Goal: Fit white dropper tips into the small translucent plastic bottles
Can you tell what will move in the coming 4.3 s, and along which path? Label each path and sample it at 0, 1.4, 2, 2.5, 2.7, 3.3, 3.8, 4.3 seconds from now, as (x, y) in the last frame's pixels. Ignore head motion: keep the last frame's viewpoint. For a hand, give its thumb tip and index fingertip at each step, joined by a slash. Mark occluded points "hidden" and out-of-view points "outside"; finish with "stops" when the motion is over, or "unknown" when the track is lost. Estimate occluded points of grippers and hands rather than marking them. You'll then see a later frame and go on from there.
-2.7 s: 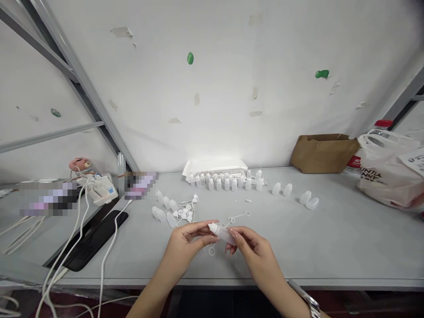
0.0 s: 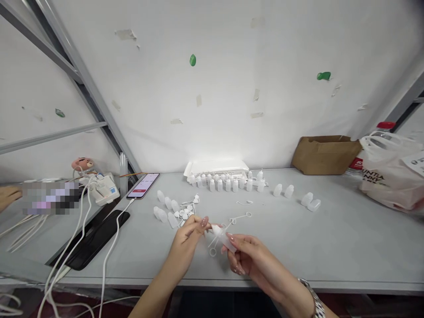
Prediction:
small translucent dropper bottle with white tip: (224, 238) (226, 244) (226, 245) (226, 246) (226, 242) (224, 246) (195, 205) (191, 183)
left hand: (210, 219)/(217, 231) (205, 224)/(213, 216) (205, 222)/(213, 212) (209, 224)/(215, 211) (200, 216)/(215, 211) (208, 224)/(217, 229) (211, 217)/(210, 209) (193, 183)/(193, 180)
right hand: (230, 232)/(226, 253) (230, 253)/(228, 247) (230, 256)/(226, 248) (228, 256)/(224, 250) (228, 250)/(225, 247) (227, 256)/(222, 250) (227, 242)/(223, 228) (230, 241)/(224, 226)

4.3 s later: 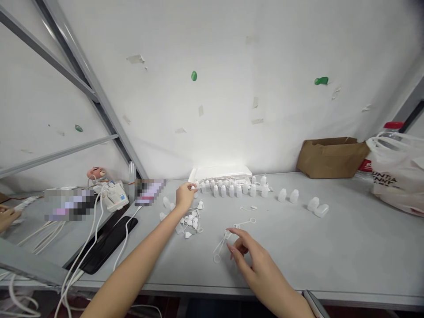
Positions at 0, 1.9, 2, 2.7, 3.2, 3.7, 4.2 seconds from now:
small translucent plastic bottle: (321, 210) (322, 210) (322, 210) (331, 219) (245, 234) (225, 245) (226, 241)
thin white plastic ring strap with cap: hidden hidden hidden hidden (202, 227) (214, 242) (213, 236)
left hand: (197, 189)/(198, 186) (185, 235)/(188, 231) (187, 233)/(190, 230) (200, 230)/(203, 233) (198, 217)/(198, 219) (214, 231)/(213, 236) (211, 228)/(211, 232)
right hand: (233, 247)/(227, 232) (324, 205)/(320, 205) (321, 206)/(319, 207) (322, 213)/(327, 216) (249, 237)/(246, 230) (230, 252)/(225, 246) (231, 250)/(226, 245)

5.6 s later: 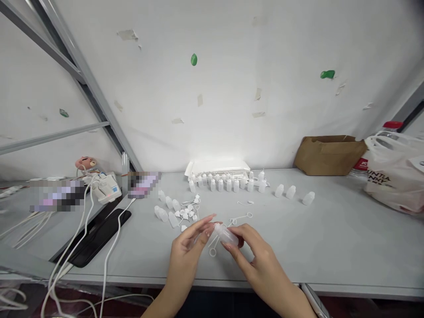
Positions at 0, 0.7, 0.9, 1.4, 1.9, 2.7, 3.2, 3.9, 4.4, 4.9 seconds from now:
small translucent plastic bottle: (227, 235) (225, 241) (225, 243) (224, 234) (222, 242) (223, 242) (225, 245) (222, 245) (220, 245) (220, 237)
thin white plastic ring strap with cap: (212, 238) (213, 241) (213, 242) (214, 244) hidden hidden (215, 252) (215, 252) hidden hidden
left hand: (212, 228)/(214, 218) (213, 228)/(219, 228) (216, 229)/(222, 228) (209, 224)/(218, 225) (214, 228)/(221, 230) (215, 230)/(222, 231) (216, 234)/(229, 234) (214, 235)/(225, 241) (209, 229)/(222, 231) (204, 222)/(224, 228)
right hand: (229, 244)/(227, 236) (230, 250)/(225, 239) (229, 252)/(225, 241) (229, 245)/(224, 232) (229, 250)/(219, 236) (223, 242)/(222, 250) (229, 254)/(226, 244) (226, 249)/(229, 261) (220, 255)/(219, 243) (227, 241)/(225, 255)

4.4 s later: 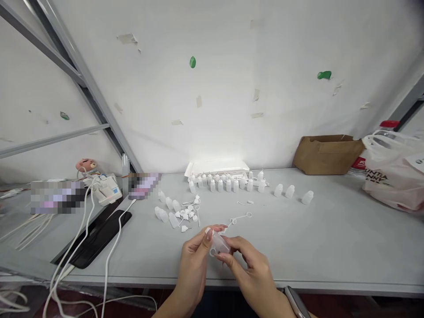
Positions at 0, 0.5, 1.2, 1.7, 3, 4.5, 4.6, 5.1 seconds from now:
small translucent plastic bottle: (220, 244) (219, 236) (223, 246) (219, 243) (220, 241) (223, 234) (222, 234) (232, 224)
thin white plastic ring strap with cap: hidden hidden hidden (201, 256) hidden (230, 216) (230, 220) (243, 211)
left hand: (209, 229)/(221, 231) (203, 222)/(223, 227) (212, 232)/(222, 235) (207, 222)/(223, 230) (211, 225)/(221, 225) (204, 221)/(221, 221) (207, 221)/(221, 221) (180, 228)/(181, 224)
right hand: (220, 254)/(219, 242) (226, 240)/(225, 254) (224, 258)/(222, 251) (226, 241)/(227, 260) (217, 247)/(216, 239) (227, 232)/(219, 249) (228, 232)/(219, 249) (237, 222)/(227, 235)

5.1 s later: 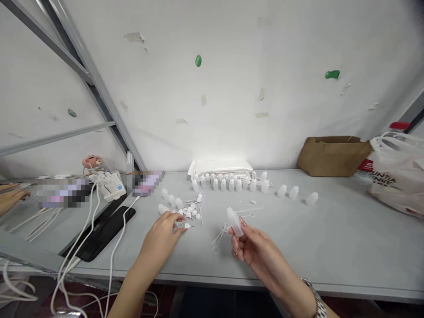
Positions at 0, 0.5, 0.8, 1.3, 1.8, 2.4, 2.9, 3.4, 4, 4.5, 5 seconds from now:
small translucent plastic bottle: (235, 223) (233, 224) (231, 225) (223, 240) (227, 241) (226, 239) (231, 242) (231, 244) (228, 240) (227, 241) (235, 228)
thin white plastic ring strap with cap: (246, 210) (236, 228) (229, 239) (216, 260) (208, 255) (228, 257) (229, 218) (228, 229) (223, 225) (218, 222) (223, 215)
white dropper tip: (187, 226) (187, 223) (191, 221) (209, 222) (216, 232) (216, 234) (221, 241) (221, 239) (216, 234) (216, 236) (228, 218)
left hand: (183, 226)/(184, 222) (189, 223)/(194, 217) (195, 220)/(197, 221) (207, 218)/(207, 218) (213, 226)/(210, 228) (212, 228)/(209, 231) (220, 239)/(215, 239) (216, 233)/(213, 235) (213, 228)/(209, 232) (212, 227)/(209, 233) (200, 210)/(217, 218)
right hand: (240, 222)/(230, 234) (239, 222)/(228, 236) (236, 223)/(226, 238) (224, 240)/(221, 245) (226, 249)/(226, 240) (229, 236)/(227, 247) (237, 224)/(236, 257) (235, 226)/(233, 260) (227, 241)/(226, 238) (227, 243)/(225, 246) (243, 223)/(231, 239)

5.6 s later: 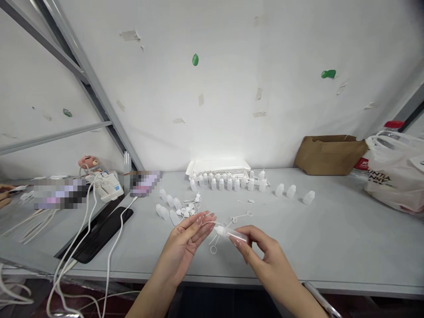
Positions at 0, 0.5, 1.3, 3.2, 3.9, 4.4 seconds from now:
small translucent plastic bottle: (235, 236) (230, 239) (223, 246) (265, 189) stops
white dropper tip: (220, 230) (216, 232) (212, 235) (265, 181) stops
right hand: (234, 238)/(231, 243) (233, 245)/(229, 240) (225, 256)/(223, 243) (264, 193)/(265, 197) (304, 189)/(316, 184) (305, 196)/(307, 201)

